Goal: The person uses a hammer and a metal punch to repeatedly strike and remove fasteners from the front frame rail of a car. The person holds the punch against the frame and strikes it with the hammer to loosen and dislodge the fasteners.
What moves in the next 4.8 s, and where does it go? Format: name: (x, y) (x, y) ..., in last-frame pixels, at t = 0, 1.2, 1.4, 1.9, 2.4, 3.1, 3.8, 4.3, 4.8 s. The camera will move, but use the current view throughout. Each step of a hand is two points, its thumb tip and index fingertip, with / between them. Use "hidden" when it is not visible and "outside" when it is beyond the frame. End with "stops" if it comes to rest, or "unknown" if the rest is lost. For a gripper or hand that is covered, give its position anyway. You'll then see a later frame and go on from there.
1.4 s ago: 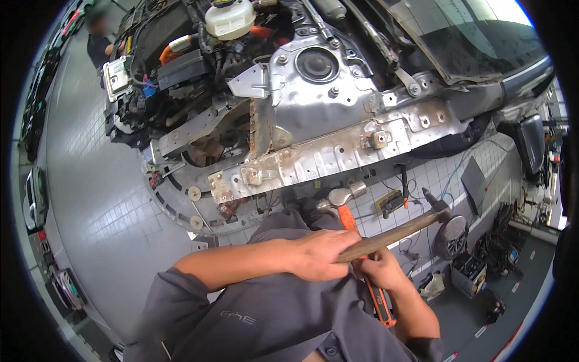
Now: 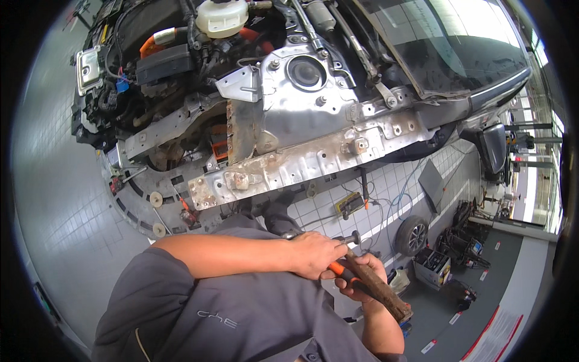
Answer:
orange-handled ball-peen hammer: (344, 271) (343, 240) (336, 240) (329, 243) (327, 246) (333, 253) (336, 243) (353, 245) (326, 251)
wooden-handled hammer: (373, 279) hidden hidden (326, 210) (330, 220) (344, 226) hidden hidden (336, 222)
left hand: (329, 274)/(336, 254) (344, 245)/(346, 241) (336, 246)/(338, 243) (326, 270)/(333, 262) (322, 275)/(328, 266) (331, 278)/(336, 270) (330, 268)/(334, 262) (348, 270)/(353, 266) (323, 275)/(327, 268)
right hand: (363, 259)/(336, 259) (345, 240)/(335, 240) (338, 229)/(326, 228) (329, 223)/(316, 217) (333, 236)/(323, 233) (346, 230)/(338, 231) (350, 252)/(341, 249) (360, 235)/(349, 236) (344, 229)/(330, 228)

